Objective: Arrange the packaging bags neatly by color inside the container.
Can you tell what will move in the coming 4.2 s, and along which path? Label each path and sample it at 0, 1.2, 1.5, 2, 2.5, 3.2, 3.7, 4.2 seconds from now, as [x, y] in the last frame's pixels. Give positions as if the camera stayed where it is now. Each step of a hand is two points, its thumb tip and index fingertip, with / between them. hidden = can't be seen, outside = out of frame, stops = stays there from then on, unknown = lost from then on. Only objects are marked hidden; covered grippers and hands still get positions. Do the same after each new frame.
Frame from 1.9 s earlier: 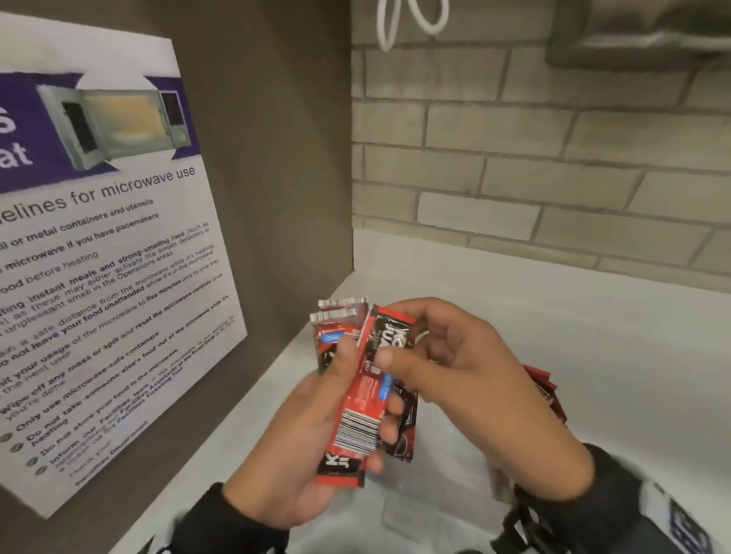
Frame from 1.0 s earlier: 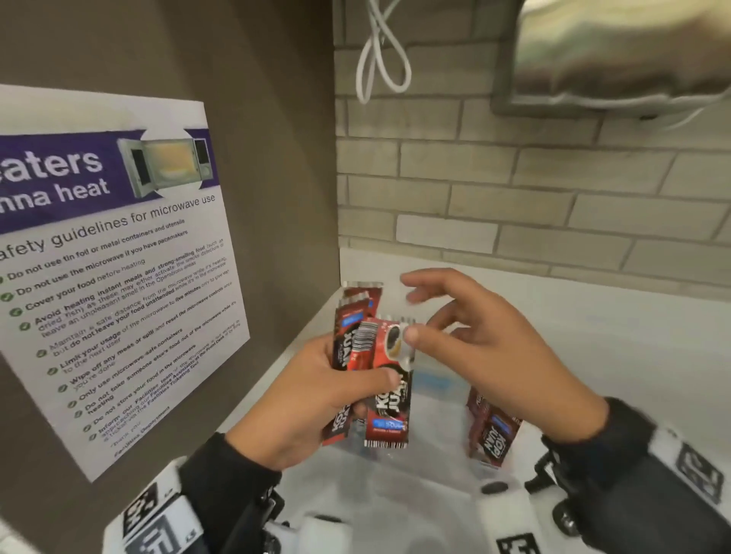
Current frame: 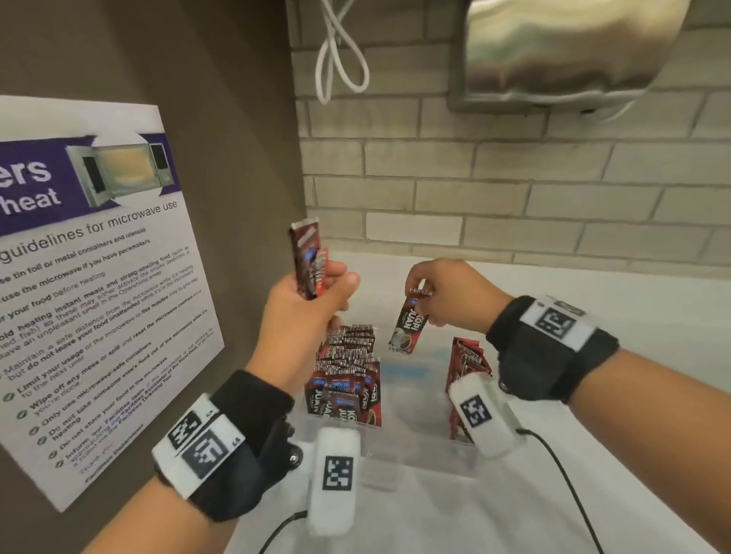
red and black coffee sachet: [410, 323] [389, 356] stops
bunch of red and black coffee sachets: [308, 268] [235, 371] [253, 397] [295, 387] [295, 377] [304, 376] [307, 373] [287, 371]
left hand: [355, 277]/[346, 271] [263, 352]/[274, 348] [287, 386]/[288, 375] [344, 414]/[330, 381] [331, 403]/[327, 389] [327, 398]/[322, 376] [324, 388]/[321, 365] [308, 400]/[308, 361]
right hand: [423, 299]/[407, 294] [400, 312]/[397, 303] [389, 391]/[383, 378] [339, 425]/[335, 404] [335, 435]/[333, 432] [324, 420]/[313, 403] [337, 412]/[330, 402] [350, 419]/[339, 399]

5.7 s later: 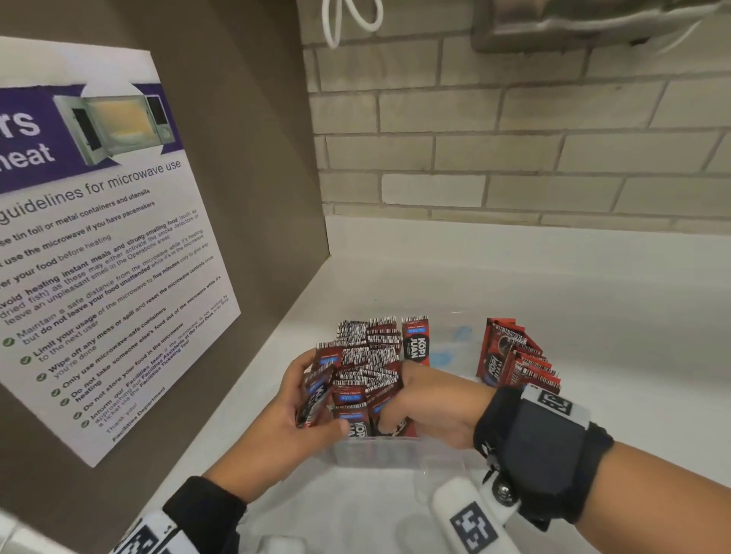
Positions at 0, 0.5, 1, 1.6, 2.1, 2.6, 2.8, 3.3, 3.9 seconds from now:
bunch of red and black coffee sachets: [318, 388] [307, 394] [309, 398] [310, 407] [303, 390] [295, 397] [295, 397] [289, 397] [295, 400]
red and black coffee sachet: hidden hidden hidden hidden [388, 382] [395, 393] [384, 389] [451, 371] [387, 397]
left hand: [350, 426]/[334, 358] [357, 424]/[340, 411] [360, 428]/[328, 416] [351, 442]/[335, 408] [344, 420]/[331, 379] [338, 431]/[328, 380] [339, 430]/[330, 382] [334, 429]/[326, 385] [336, 428]/[329, 391]
right hand: [380, 436]/[355, 403] [368, 429]/[366, 373] [385, 446]/[375, 389] [384, 422]/[401, 419] [377, 425]/[390, 421] [393, 388]/[403, 372] [386, 389]/[395, 377] [453, 343]/[479, 342] [390, 387]/[389, 387]

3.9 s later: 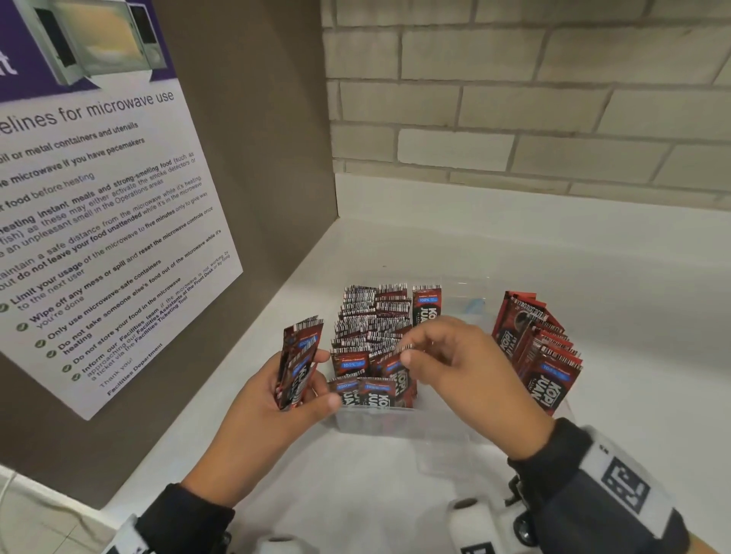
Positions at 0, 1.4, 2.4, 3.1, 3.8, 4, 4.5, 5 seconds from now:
bunch of red and black coffee sachets: [297, 364] [302, 369] [267, 294] [285, 295] [313, 269] [260, 273] [247, 310] [261, 317]
red and black coffee sachet: [394, 367] [403, 350] hidden hidden hidden hidden hidden hidden
red and black coffee sachet: hidden hidden [281, 374] [359, 267] [400, 290] [451, 265] [425, 325] [427, 334]
left hand: [338, 396]/[333, 357] [343, 407]/[331, 383] [259, 290]/[319, 311] [296, 258]/[337, 271] [365, 296]/[352, 272] [310, 278]/[303, 268] [304, 329]/[293, 299] [300, 327]/[308, 316]
right hand: [398, 357]/[397, 357] [414, 363]/[415, 360] [372, 296]/[373, 288] [396, 273]/[414, 278] [413, 258]/[416, 224] [468, 252]/[472, 236] [447, 301]/[439, 283] [448, 298]/[445, 275]

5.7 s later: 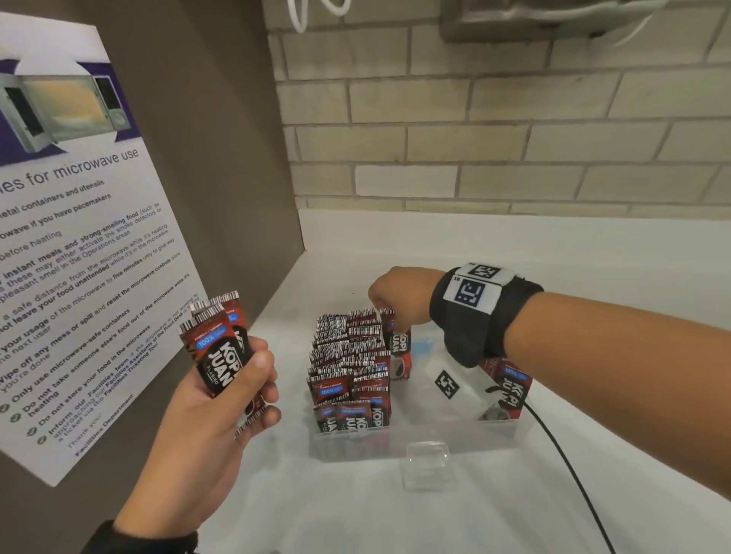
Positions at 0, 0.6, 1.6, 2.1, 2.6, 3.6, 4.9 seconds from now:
bunch of red and black coffee sachets: [225, 361] [231, 367] [300, 350] [310, 349] [313, 332] [335, 289] [398, 348]
red and black coffee sachet: hidden hidden [351, 314] [347, 344] [360, 304] hidden hidden
left hand: [272, 385]/[270, 352] [266, 376]/[278, 355] [321, 355]/[341, 337] [343, 362]/[363, 344] [322, 321]/[302, 248] [335, 316]/[353, 285] [273, 365]/[292, 314]
right hand: [392, 324]/[388, 308] [396, 336]/[382, 293] [364, 286]/[363, 266] [344, 310]/[340, 303] [362, 269]/[358, 261] [353, 219]/[315, 205] [414, 308]/[401, 318]

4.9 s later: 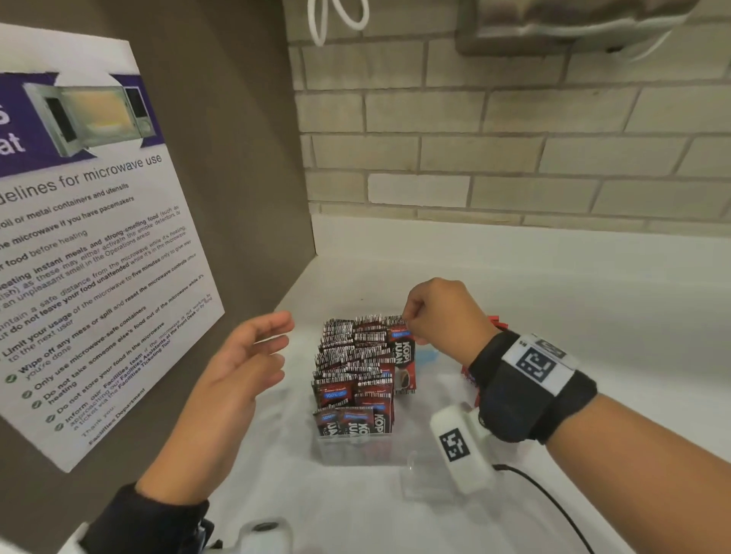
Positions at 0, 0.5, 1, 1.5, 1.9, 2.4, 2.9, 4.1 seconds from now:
small stack of red coffee sachets: hidden hidden [512, 399] [511, 396] [507, 402] [499, 344] [410, 306] [248, 307]
red and black coffee sachet: hidden hidden hidden hidden hidden hidden [429, 309] [401, 366]
left hand: [278, 367]/[299, 318] [282, 378]/[303, 329] [305, 360]/[328, 321] [484, 405]/[485, 348] [492, 425]/[504, 365] [500, 360]/[524, 319] [454, 307]/[458, 302] [247, 280]/[286, 281]
right hand: [420, 317]/[406, 326] [404, 337]/[415, 311] [496, 298]/[493, 293] [507, 385]/[495, 341] [513, 392]/[497, 370] [507, 326]/[498, 277] [434, 275]/[429, 249] [413, 342]/[411, 334]

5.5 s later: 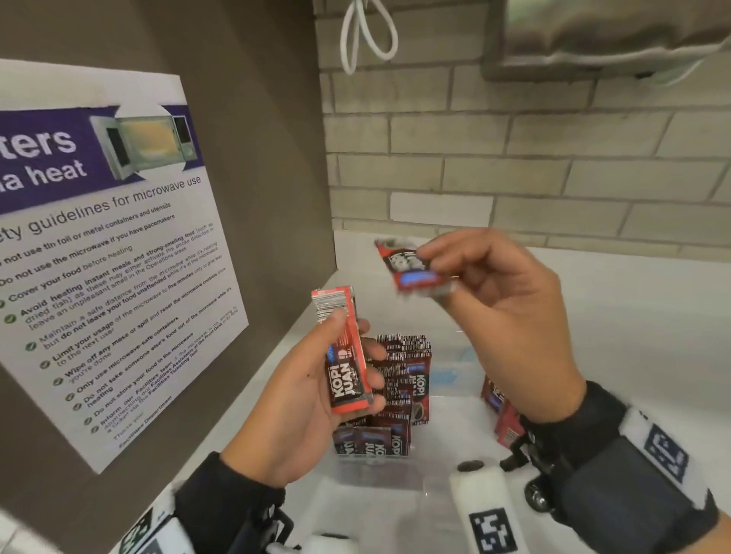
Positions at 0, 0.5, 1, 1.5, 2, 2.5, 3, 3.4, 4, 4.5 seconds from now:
small stack of red coffee sachets: [342, 351] [345, 342] [354, 335] [374, 322] [277, 311] [304, 336] [370, 363] [353, 326] [373, 328] [332, 325]
red and black coffee sachet: [409, 266] [403, 344] [426, 316] [431, 338] [431, 388] [420, 404] stops
red and black coffee sachet: hidden hidden hidden hidden hidden hidden [367, 358] [419, 289] [416, 326] [434, 376]
left hand: [349, 311]/[380, 324] [391, 382]/[383, 329] [387, 353]/[389, 311] [413, 339]/[402, 306] [313, 305]/[306, 283] [320, 367]/[338, 314] [383, 399]/[393, 329] [374, 339]/[386, 312] [429, 395]/[414, 315] [379, 390]/[344, 322]
right hand: [423, 283]/[431, 276] [422, 296]/[387, 266] [417, 311]/[432, 313] [433, 301]/[437, 291] [441, 356]/[441, 353] [436, 379]/[437, 351] [371, 335]/[378, 314] [416, 301]/[432, 297] [427, 302]/[423, 265] [443, 347]/[445, 347]

